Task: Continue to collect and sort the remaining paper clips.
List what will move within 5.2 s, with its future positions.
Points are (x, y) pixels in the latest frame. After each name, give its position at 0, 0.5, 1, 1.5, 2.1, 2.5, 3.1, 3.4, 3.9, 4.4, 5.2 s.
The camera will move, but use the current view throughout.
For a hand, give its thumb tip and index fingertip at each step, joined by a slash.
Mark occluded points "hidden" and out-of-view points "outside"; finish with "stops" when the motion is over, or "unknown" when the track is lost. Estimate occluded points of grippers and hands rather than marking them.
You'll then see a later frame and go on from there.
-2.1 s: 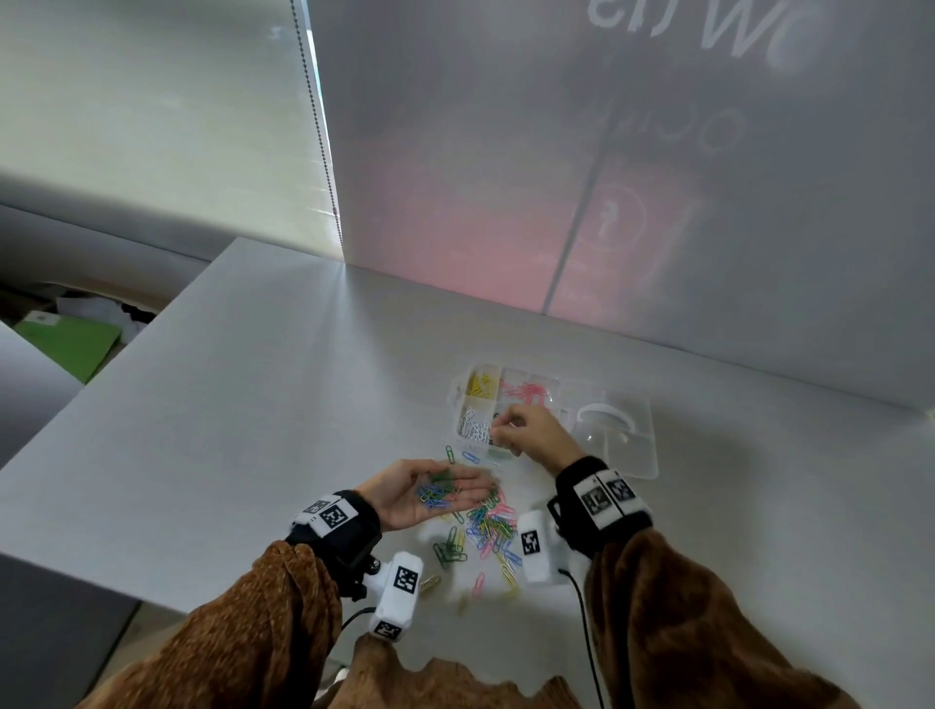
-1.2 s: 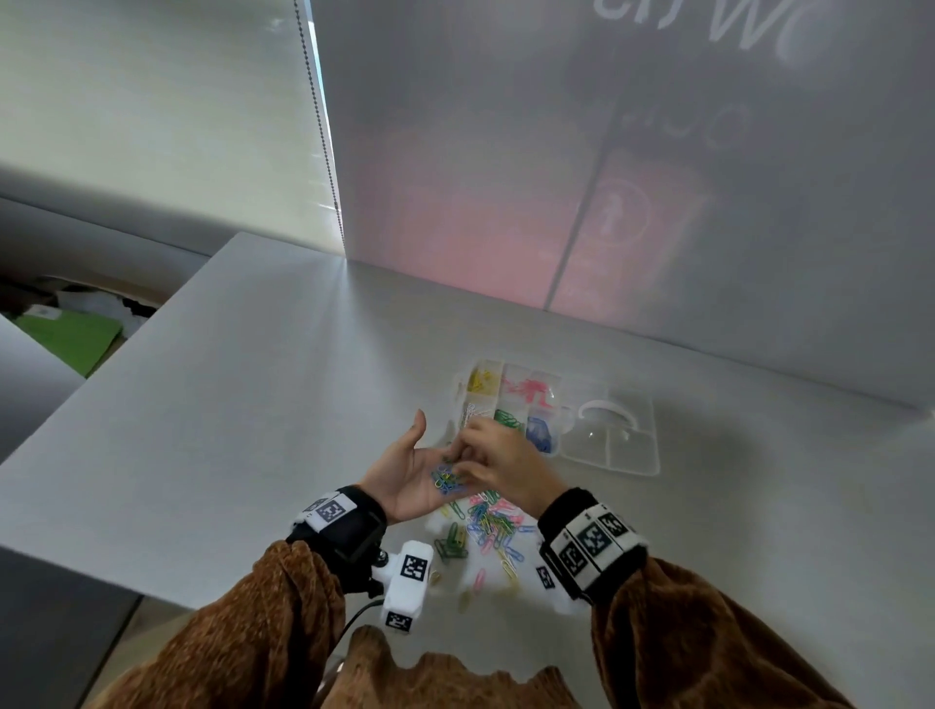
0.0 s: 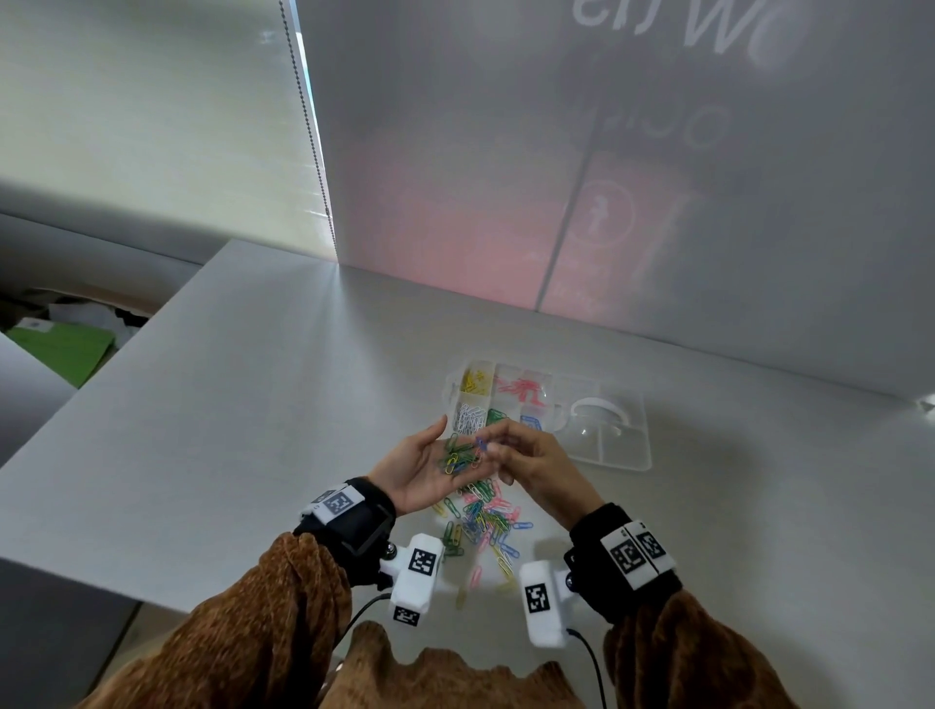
handful of mostly green and blue paper clips: (459, 459) (461, 456) (434, 473) (443, 467) (449, 472) (449, 474) (462, 466) (469, 462) (480, 455) (479, 448) hidden
left hand: (462, 418)/(496, 441) (455, 412)/(500, 443) (433, 445)/(471, 455) (435, 426)/(477, 455) (464, 436)/(495, 459) (455, 438)/(492, 462) (429, 414)/(493, 448) (444, 428)/(501, 448) (482, 435)/(517, 445) (479, 412)/(509, 442) (400, 409)/(420, 415)
right hand: (487, 446)/(476, 443) (472, 465)/(477, 458) (542, 436)/(548, 432) (526, 406)/(519, 409) (491, 457)/(490, 453) (538, 403)/(534, 396) (456, 473)/(452, 469) (456, 478)/(454, 485) (501, 434)/(507, 431) (546, 427)/(550, 424) (506, 389)/(503, 384)

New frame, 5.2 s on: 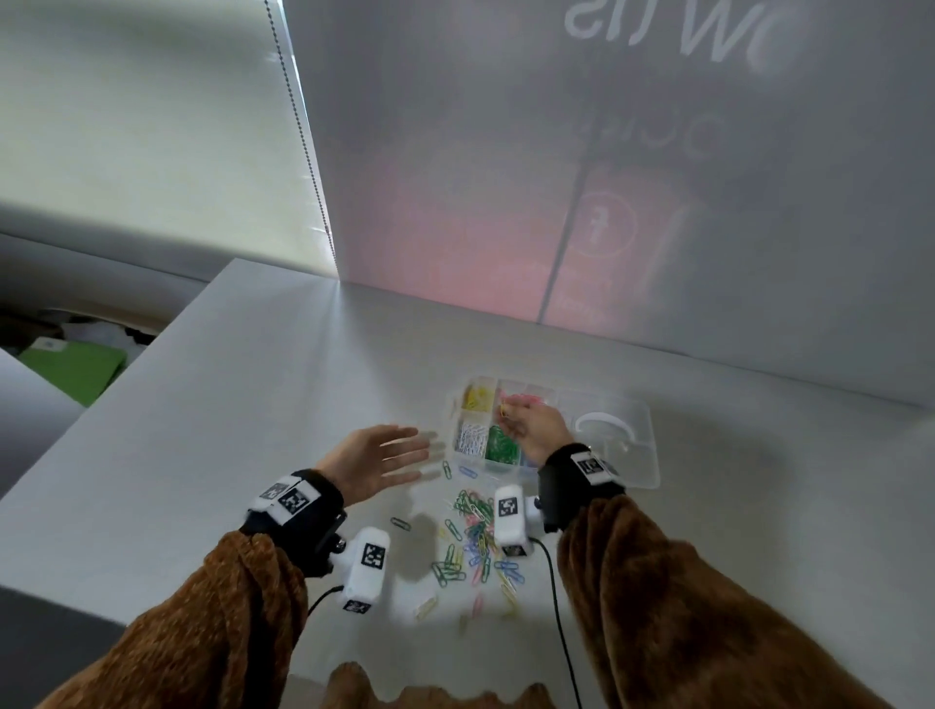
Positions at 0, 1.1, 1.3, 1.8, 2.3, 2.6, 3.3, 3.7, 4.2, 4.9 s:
pile of colored paper clips: (476, 544) (476, 544) (463, 561) (489, 544) (496, 554) stops
left hand: (398, 430)/(419, 435) (399, 577)/(391, 497) (437, 608)/(435, 506) (452, 521)/(453, 506) (471, 482)/(494, 484) (475, 481)/(513, 497) (468, 473)/(507, 494) (463, 469)/(502, 499) (468, 462)/(503, 491) (472, 507)/(513, 502)
right hand: (506, 408)/(503, 403) (506, 569)/(514, 507) (473, 590)/(477, 513) (491, 522)/(490, 517) (476, 484)/(479, 472) (506, 473)/(490, 468) (510, 502)/(513, 496) (520, 491)/(510, 487) (481, 504)/(489, 499) (496, 478)/(495, 476)

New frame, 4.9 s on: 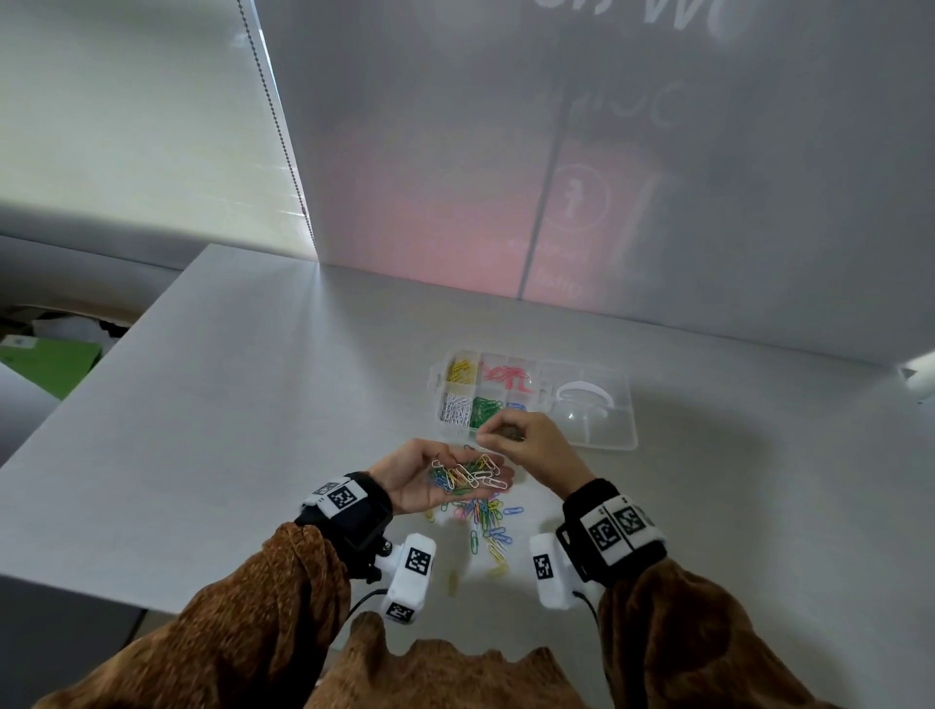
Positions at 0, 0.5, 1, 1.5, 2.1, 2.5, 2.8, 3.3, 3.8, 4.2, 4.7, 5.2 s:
handful of mixed-color paper clips: (466, 474) (463, 473) (457, 469) (448, 474) (436, 461) (438, 469) (431, 469) (433, 465) (426, 469) (446, 459) (437, 465) (455, 459)
left hand: (457, 468)/(496, 462) (460, 453)/(494, 460) (448, 417)/(490, 455) (441, 422)/(484, 457) (439, 425)/(475, 446) (430, 433)/(470, 459) (412, 429)/(460, 457) (412, 404)/(472, 437) (411, 398)/(460, 429) (406, 398)/(472, 432) (412, 398)/(463, 441) (454, 431)/(484, 442)
right hand: (479, 439)/(479, 438) (470, 447)/(475, 441) (472, 455)/(478, 460) (470, 474)/(474, 470) (460, 459)/(464, 457) (497, 399)/(488, 389) (508, 388)/(495, 390) (438, 461)/(443, 454) (429, 456)/(431, 450) (434, 429)/(439, 421) (439, 466)/(438, 457) (478, 408)/(465, 398)

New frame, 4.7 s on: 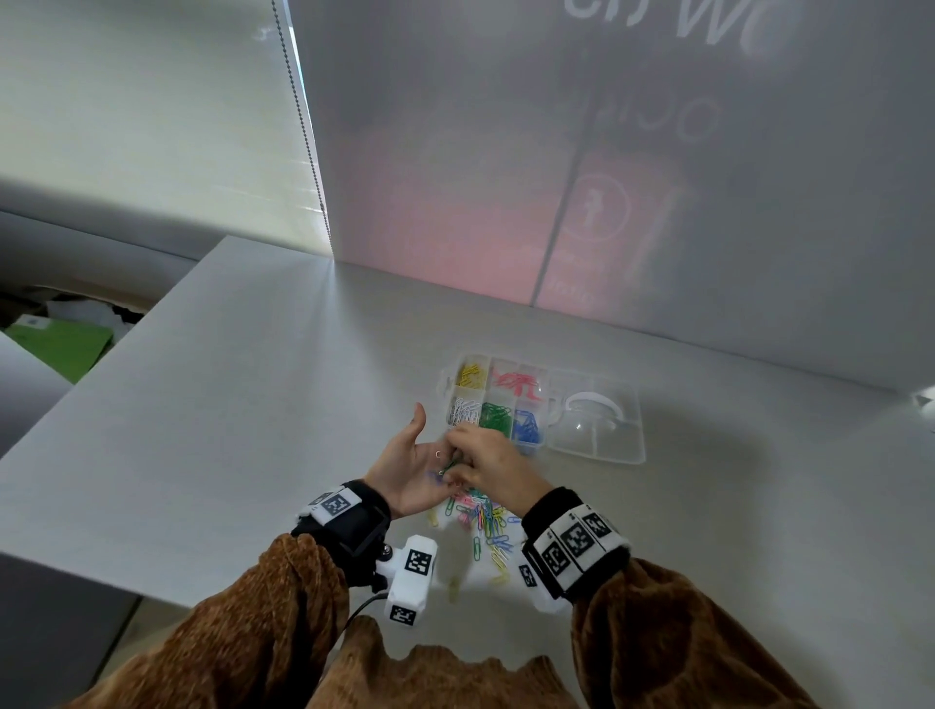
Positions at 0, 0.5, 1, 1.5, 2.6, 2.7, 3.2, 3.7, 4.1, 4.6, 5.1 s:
handful of mixed-color paper clips: (446, 471) (464, 465) (449, 471) (441, 469) (436, 471) (436, 472) (439, 467) (435, 468) (426, 466) (408, 455) (423, 455)
small bunch of yellow paper clips: hidden hidden hidden hidden hidden hidden (471, 448) (484, 425) (493, 410) (466, 367) (468, 371)
left hand: (423, 402)/(473, 448) (464, 437)/(493, 450) (454, 472)/(488, 452) (437, 427)/(478, 456) (419, 404)/(484, 447) (426, 408)/(484, 448) (443, 474)/(489, 446) (442, 416)/(481, 440) (417, 422)/(464, 449) (376, 403)/(439, 434) (399, 393)/(464, 430)
right hand: (448, 471)/(447, 463) (489, 415)/(478, 405) (480, 457)/(478, 451) (491, 425)/(494, 422) (462, 448)/(460, 441) (460, 445)/(459, 440) (449, 457)/(452, 453) (445, 449)/(450, 448) (499, 402)/(488, 397) (474, 361)/(466, 360) (435, 453)/(442, 440)

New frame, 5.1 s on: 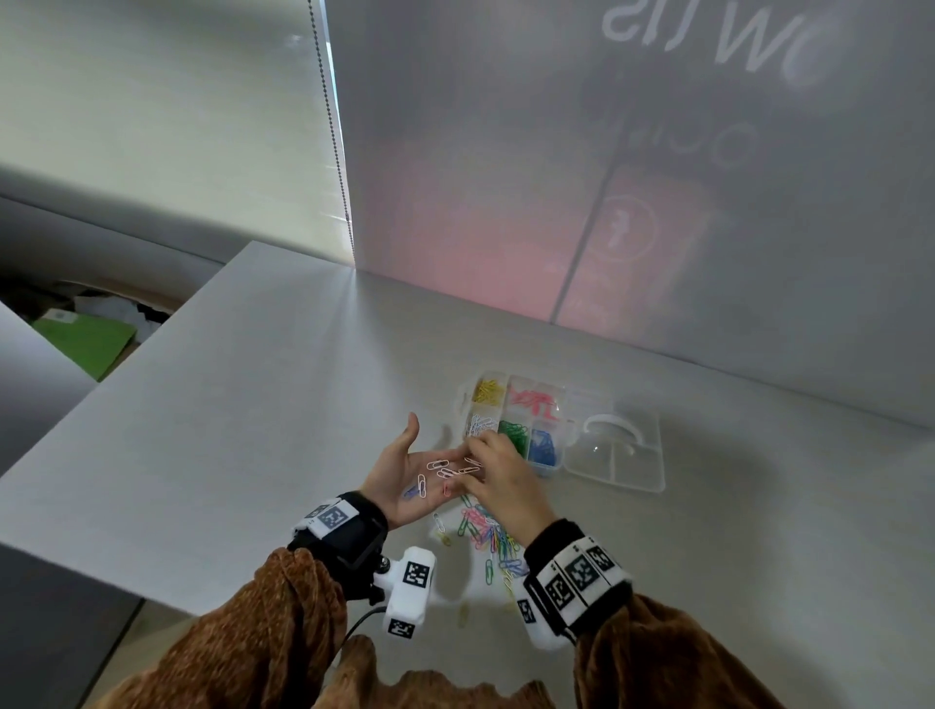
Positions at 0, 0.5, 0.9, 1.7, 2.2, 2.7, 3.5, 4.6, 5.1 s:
handful of mixed-color paper clips: (440, 475) (439, 493) (440, 495) (433, 504) (425, 487) (423, 487) (422, 495) hidden (446, 499)
left hand: (418, 410)/(482, 451) (434, 420)/(492, 474) (439, 429)/(494, 474) (439, 428)/(488, 471) (416, 423)/(475, 469) (400, 424)/(460, 462) (414, 425)/(480, 468) unknown
right hand: (452, 474)/(459, 460) (472, 485)/(468, 484) (479, 474)/(468, 475) (449, 491)/(454, 483) (489, 412)/(485, 407) (486, 417)/(471, 417) (430, 493)/(433, 487) (443, 491)/(452, 484) (477, 484)/(476, 469)

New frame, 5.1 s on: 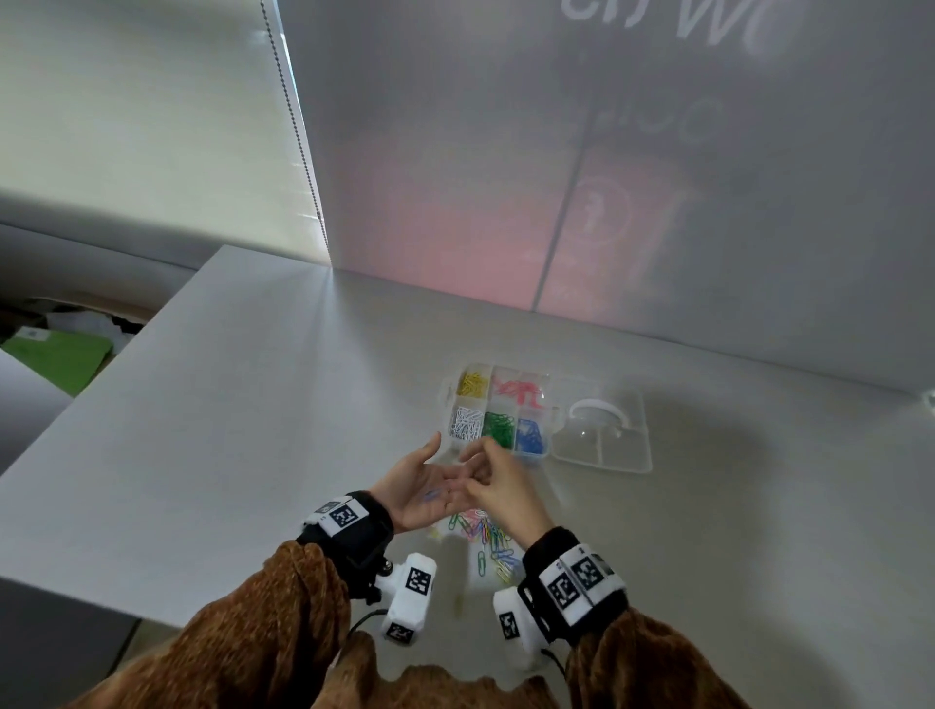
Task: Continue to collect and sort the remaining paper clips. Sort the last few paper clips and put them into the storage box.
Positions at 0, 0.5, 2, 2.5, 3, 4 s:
left hand: (449, 434)/(486, 468) (534, 422)/(533, 429) (417, 525)/(412, 469) (460, 597)/(473, 471) (472, 541)/(479, 497) (499, 442)/(515, 456)
right hand: (463, 478)/(461, 462) (587, 415)/(567, 409) (541, 405)/(542, 403) (505, 599)/(504, 501) (486, 526)/(482, 498) (485, 461)/(471, 454)

